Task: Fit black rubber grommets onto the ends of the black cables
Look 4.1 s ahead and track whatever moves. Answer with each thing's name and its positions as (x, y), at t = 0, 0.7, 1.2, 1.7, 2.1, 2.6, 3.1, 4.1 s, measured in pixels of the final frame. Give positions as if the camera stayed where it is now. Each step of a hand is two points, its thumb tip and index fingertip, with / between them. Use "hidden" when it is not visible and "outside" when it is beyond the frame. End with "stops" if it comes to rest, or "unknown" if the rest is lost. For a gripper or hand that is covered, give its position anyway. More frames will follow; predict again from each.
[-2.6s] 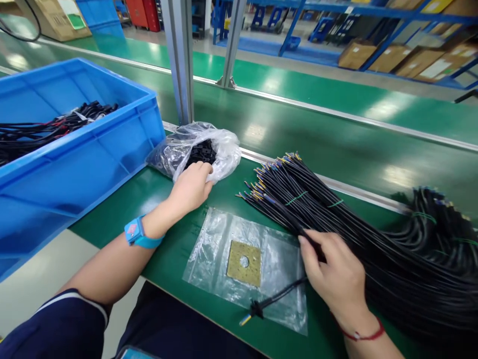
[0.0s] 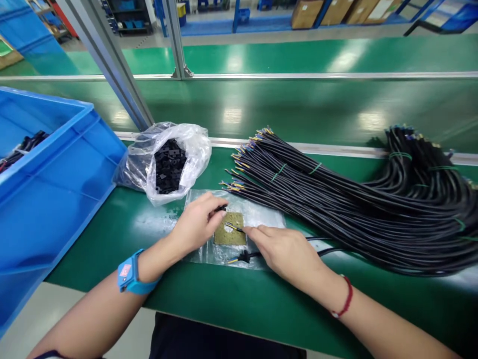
black cable: (245, 231) (248, 222) (245, 223) (246, 220) (247, 219) (246, 224) (237, 231) (246, 244)
black rubber grommet: (223, 207) (223, 210) (222, 214) (224, 216) (225, 215) (220, 217) (225, 225) (241, 243)
left hand: (221, 211)/(228, 207) (234, 220)/(232, 209) (231, 218)/(234, 212) (235, 225)/(234, 217) (245, 220)/(234, 215) (247, 226)/(232, 218) (242, 231)/(235, 223) (250, 246)/(256, 243)
right hand: (257, 234)/(245, 231) (267, 230)/(259, 228) (266, 232)/(260, 232) (274, 232)/(265, 228) (278, 233)/(269, 228) (285, 239)/(273, 232) (277, 242)/(266, 239) (260, 241)/(260, 252)

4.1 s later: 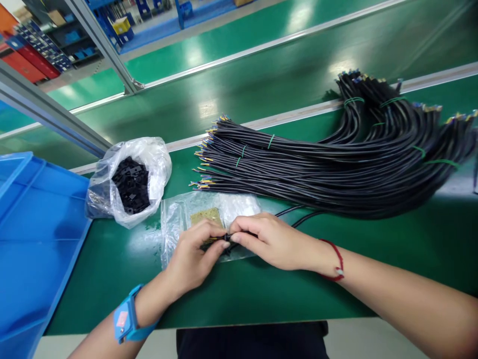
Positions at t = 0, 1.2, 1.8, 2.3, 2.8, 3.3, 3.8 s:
black cable: (232, 236) (276, 283) (252, 273) stops
black rubber grommet: (227, 237) (259, 323) (236, 286) stops
black cable: hidden hidden (232, 215) (226, 225) stops
black rubber grommet: hidden hidden hidden (192, 213) (200, 214) (199, 216) (202, 219)
left hand: (224, 241)/(227, 237) outside/(252, 344) (146, 199)/(147, 194) (184, 217)/(190, 212) (196, 218)/(199, 212) (202, 220)/(202, 214) (203, 222)/(205, 217)
right hand: (232, 233)/(237, 243) (250, 192)/(245, 184) (238, 220)/(225, 213) (241, 226)/(227, 225) (238, 229)/(234, 234) (236, 223)/(230, 224) (237, 225)/(228, 226)

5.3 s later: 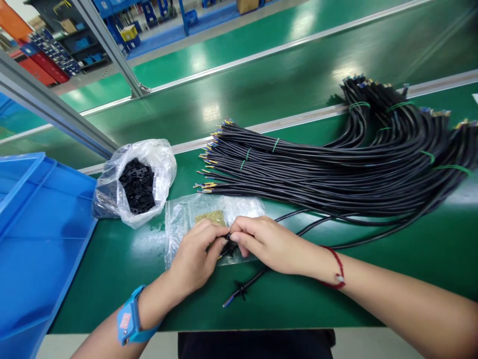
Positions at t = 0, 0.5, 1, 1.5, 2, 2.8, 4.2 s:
black cable: (232, 236) (233, 241) (240, 246) (272, 294) stops
black rubber grommet: (227, 237) (229, 241) (236, 256) (255, 324) stops
black rubber grommet: hidden hidden hidden hidden (147, 196) (200, 212) (218, 224)
left hand: (222, 239)/(230, 237) (226, 247)/(226, 245) (229, 269)/(229, 273) (154, 200)/(159, 202) (147, 202)/(149, 198) (192, 220)/(200, 213) (214, 229)/(215, 221)
right hand: (232, 235)/(240, 247) (233, 242)/(237, 248) (241, 239)/(241, 240) (253, 195)/(253, 190) (241, 232)/(222, 227) (239, 232)/(230, 232) (239, 233)/(233, 230)

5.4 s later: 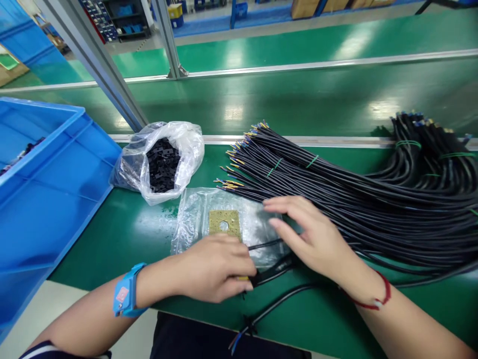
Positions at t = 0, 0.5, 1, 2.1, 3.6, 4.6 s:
black cable: (270, 272) (272, 284) (272, 284) (272, 284) (272, 284) hidden
black rubber grommet: (254, 279) (261, 300) (261, 300) (261, 300) (261, 300) hidden
black cable: hidden hidden (239, 231) (249, 222) (249, 243) (277, 290)
black rubber grommet: hidden hidden (161, 168) (224, 215) (243, 243) (264, 324)
left hand: (253, 287)/(248, 286) (176, 181)/(184, 182) (164, 173)/(168, 165) (224, 220)/(223, 213) (238, 244)/(243, 249) (255, 345)/(257, 325)
right hand: (271, 223)/(264, 216) (276, 211)/(275, 210) (258, 237)/(244, 231) (264, 227)/(249, 223) (247, 244)/(257, 260) (273, 213)/(267, 201)

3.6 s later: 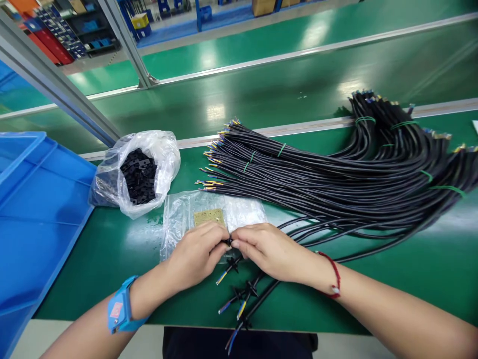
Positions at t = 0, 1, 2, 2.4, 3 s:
black cable: (234, 240) (261, 282) (255, 287) stops
black rubber grommet: (229, 241) (252, 319) (245, 316) stops
black cable: hidden hidden (226, 212) (227, 217) (231, 225)
black rubber grommet: hidden hidden (164, 197) (194, 212) (201, 212)
left hand: (224, 244)/(229, 247) (246, 341)/(248, 321) (168, 200)/(169, 199) (194, 217)/(202, 212) (201, 216)/(202, 208)
right hand: (232, 242)/(244, 256) (252, 207)/(246, 196) (237, 218)/(235, 212) (240, 221)/(231, 220) (244, 226)/(233, 225)

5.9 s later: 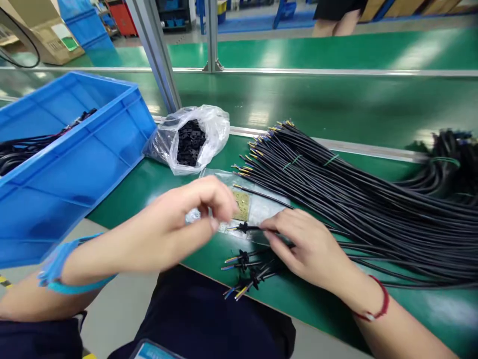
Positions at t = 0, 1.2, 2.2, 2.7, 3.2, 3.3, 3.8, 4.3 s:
black cable with fitted grommet: (256, 228) (252, 231) (261, 254) stops
black cable: (265, 196) (265, 196) (251, 206) (247, 206) (260, 195) (260, 194) (262, 194) (260, 201)
black rubber grommet: hidden hidden (187, 140) (214, 157) (242, 182) (242, 180) (244, 181) (248, 186)
left hand: (208, 220)/(214, 225) (252, 275)/(236, 263) (191, 157)/(192, 154) (214, 160)/(216, 156) (241, 184)/(237, 180) (241, 184)/(238, 180) (241, 184)/(241, 185) (249, 184)/(242, 179)
right hand: (266, 231)/(259, 231) (258, 231)/(253, 233) (255, 213)/(244, 205) (258, 209)/(247, 209) (271, 202)/(259, 196) (270, 201)/(259, 196) (271, 198)/(259, 195) (264, 205)/(256, 198)

